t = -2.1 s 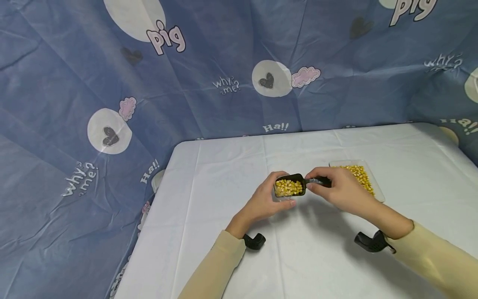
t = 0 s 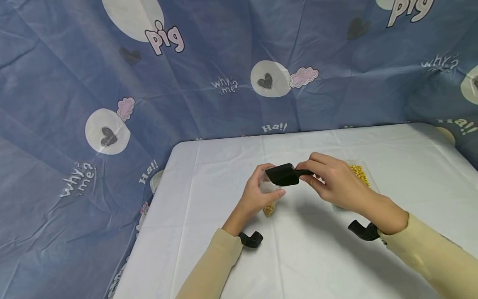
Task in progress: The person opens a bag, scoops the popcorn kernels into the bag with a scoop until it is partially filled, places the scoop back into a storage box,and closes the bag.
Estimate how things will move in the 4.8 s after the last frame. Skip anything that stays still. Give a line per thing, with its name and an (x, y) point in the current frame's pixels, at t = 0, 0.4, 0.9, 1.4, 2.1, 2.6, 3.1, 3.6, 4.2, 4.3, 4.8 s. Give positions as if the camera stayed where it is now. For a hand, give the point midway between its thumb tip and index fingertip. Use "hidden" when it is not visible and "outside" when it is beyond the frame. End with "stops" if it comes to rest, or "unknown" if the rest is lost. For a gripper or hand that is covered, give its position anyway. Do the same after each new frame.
black plastic scoop: (289, 174) (295, 170) (312, 161) (328, 153) (346, 148) (356, 153) (363, 161) (365, 166) (373, 167) (373, 168) (367, 172)
right hand: (294, 176) (301, 172) (318, 164) (334, 155) (351, 148) (361, 151) (367, 157) (368, 163) (375, 165) (375, 166) (367, 169)

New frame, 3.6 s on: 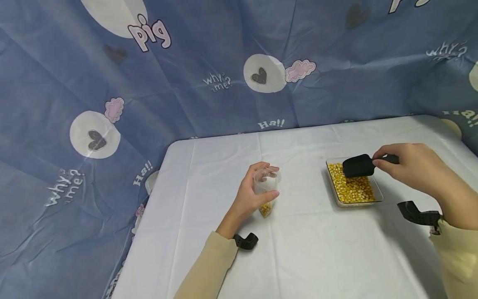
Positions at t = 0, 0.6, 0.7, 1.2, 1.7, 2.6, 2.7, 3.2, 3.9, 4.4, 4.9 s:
black plastic scoop: (364, 164) (373, 166) (373, 167) (367, 171) (363, 173) (366, 174) (367, 174) (367, 170) (368, 165) (368, 161) (365, 159)
right hand: (368, 161) (375, 164) (375, 165) (366, 168) (361, 171) (369, 170) (369, 169) (372, 166) (373, 161) (374, 158) (373, 156)

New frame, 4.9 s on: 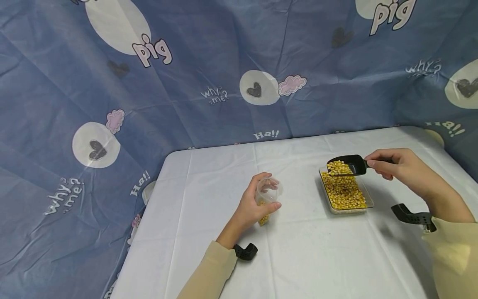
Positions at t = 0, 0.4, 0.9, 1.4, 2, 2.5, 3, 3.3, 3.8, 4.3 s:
black plastic scoop: (355, 165) (350, 165) (344, 164) (335, 165) (317, 173) (301, 182) (292, 184) (291, 183) (286, 183) (280, 185)
right hand: (361, 162) (357, 161) (352, 161) (342, 162) (325, 170) (306, 180) (296, 182) (294, 180) (290, 180) (283, 186)

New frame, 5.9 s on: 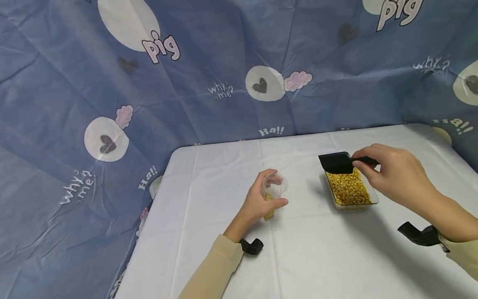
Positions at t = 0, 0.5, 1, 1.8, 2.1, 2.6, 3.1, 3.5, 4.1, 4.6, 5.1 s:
black plastic scoop: (344, 163) (357, 171) (368, 177) (367, 183) (366, 186) (365, 189) (362, 190) (359, 190) (362, 191) (365, 192) (367, 190)
right hand: (347, 164) (359, 169) (371, 176) (371, 182) (366, 184) (365, 190) (362, 191) (358, 191) (362, 191) (365, 193) (371, 191)

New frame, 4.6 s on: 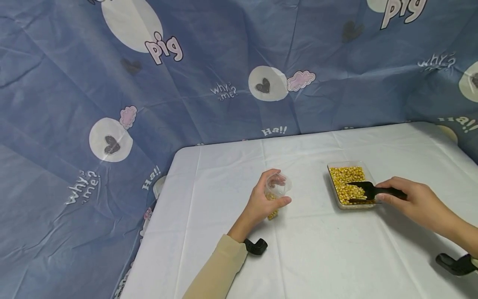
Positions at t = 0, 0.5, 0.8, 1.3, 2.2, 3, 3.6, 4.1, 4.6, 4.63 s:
black plastic scoop: (370, 191) (372, 189) (372, 187) (373, 185) (367, 177) (355, 171) (338, 173) (326, 175) (312, 179) (311, 179)
right hand: (370, 193) (376, 190) (376, 190) (377, 188) (374, 181) (363, 176) (346, 177) (332, 179) (319, 181) (318, 182)

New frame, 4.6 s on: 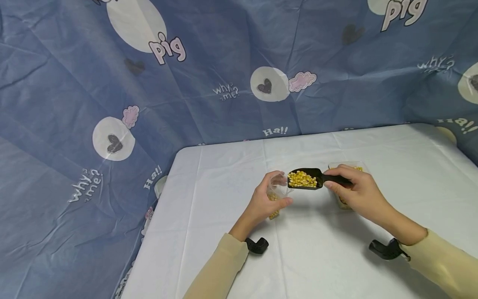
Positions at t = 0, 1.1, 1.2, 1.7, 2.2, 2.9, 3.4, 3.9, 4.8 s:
black plastic scoop: (313, 179) (300, 183) (300, 184) (297, 182) (293, 179) (292, 180) (291, 180) (287, 178) (296, 176)
right hand: (320, 181) (305, 186) (304, 186) (302, 183) (299, 181) (296, 181) (295, 182) (291, 179) (302, 176)

